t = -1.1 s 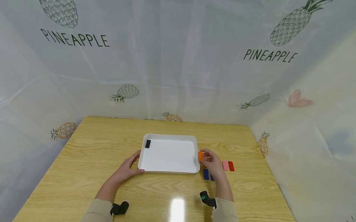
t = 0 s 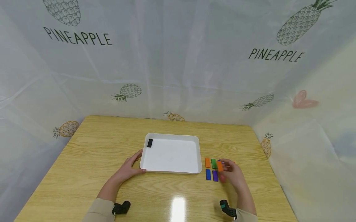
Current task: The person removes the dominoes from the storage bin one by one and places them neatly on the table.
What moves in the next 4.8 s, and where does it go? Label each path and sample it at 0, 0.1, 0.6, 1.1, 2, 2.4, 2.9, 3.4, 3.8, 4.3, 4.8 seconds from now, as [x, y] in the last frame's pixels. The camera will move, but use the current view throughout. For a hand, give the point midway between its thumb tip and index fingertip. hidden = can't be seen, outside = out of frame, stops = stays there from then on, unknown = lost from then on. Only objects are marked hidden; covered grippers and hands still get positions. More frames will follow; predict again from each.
orange domino: [220, 166] [222, 168] [228, 173] [229, 177] stops
right hand: [222, 168] [224, 170] [231, 176] [232, 180] [232, 181] [232, 179] [215, 172] [196, 168] [185, 165] [175, 156] [160, 153]

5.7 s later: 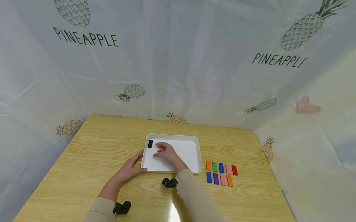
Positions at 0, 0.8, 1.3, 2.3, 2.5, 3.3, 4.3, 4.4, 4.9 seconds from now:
black domino: [150, 144] [150, 144] [150, 145] [153, 149] [152, 150] [153, 152] [168, 151] [169, 152] [180, 152]
right hand: [153, 151] [151, 147] [150, 148] [151, 151] [151, 153] [152, 155] [167, 153] [168, 153] [180, 154]

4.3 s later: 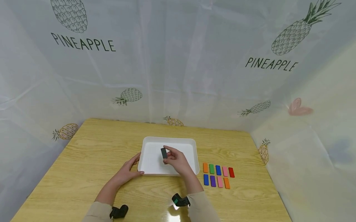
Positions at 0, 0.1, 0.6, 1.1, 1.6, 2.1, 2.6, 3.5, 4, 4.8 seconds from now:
black domino: [164, 153] [166, 154] [176, 154] [187, 161] [202, 165] [213, 170] [223, 176] [235, 181] [234, 184] [234, 185]
right hand: [163, 155] [165, 155] [176, 156] [188, 162] [204, 168] [215, 173] [226, 178] [239, 184] [237, 186] [237, 187]

